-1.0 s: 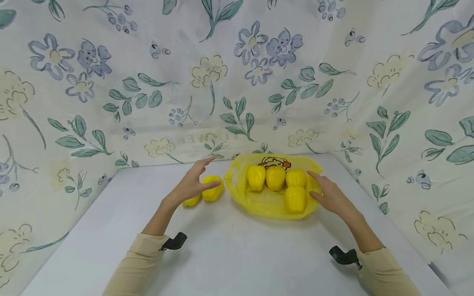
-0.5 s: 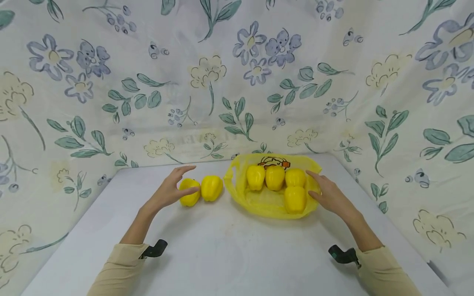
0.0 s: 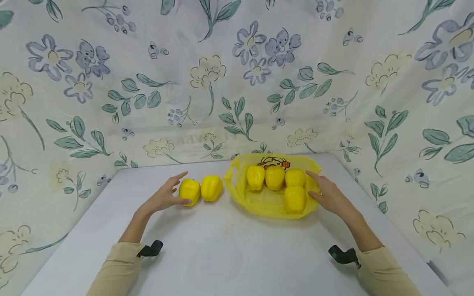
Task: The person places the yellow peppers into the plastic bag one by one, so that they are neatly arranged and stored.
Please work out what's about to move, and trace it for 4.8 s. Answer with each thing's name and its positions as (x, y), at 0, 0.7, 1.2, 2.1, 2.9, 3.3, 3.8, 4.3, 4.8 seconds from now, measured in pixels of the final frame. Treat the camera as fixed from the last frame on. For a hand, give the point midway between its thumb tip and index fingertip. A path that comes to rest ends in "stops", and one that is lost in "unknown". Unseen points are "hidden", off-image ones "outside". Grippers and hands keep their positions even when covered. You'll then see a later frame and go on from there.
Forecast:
yellow bell pepper: (190, 192) (190, 192) (187, 188) (200, 182) (221, 181) (238, 183) (263, 187) (271, 193) (273, 198)
left hand: (185, 186) (184, 191) (182, 186) (195, 181) (217, 180) (235, 182) (259, 186) (268, 190) (266, 190)

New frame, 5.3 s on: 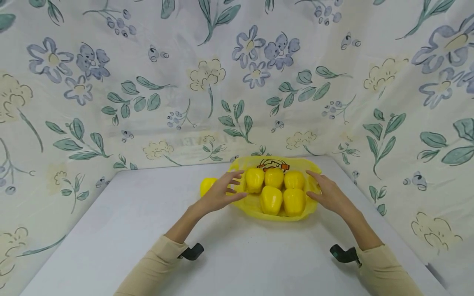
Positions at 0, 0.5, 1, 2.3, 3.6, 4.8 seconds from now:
yellow bell pepper: (208, 187) (208, 187) (208, 187) (211, 191) (216, 176) (252, 183)
left hand: (241, 184) (211, 180) (200, 183) (205, 188) (210, 175) (247, 183)

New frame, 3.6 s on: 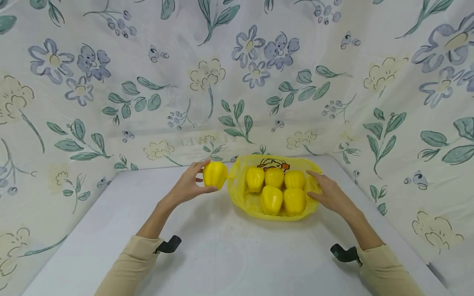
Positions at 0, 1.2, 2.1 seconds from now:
yellow bell pepper: (216, 175) (252, 182) (250, 191)
left hand: (210, 174) (247, 182) (246, 190)

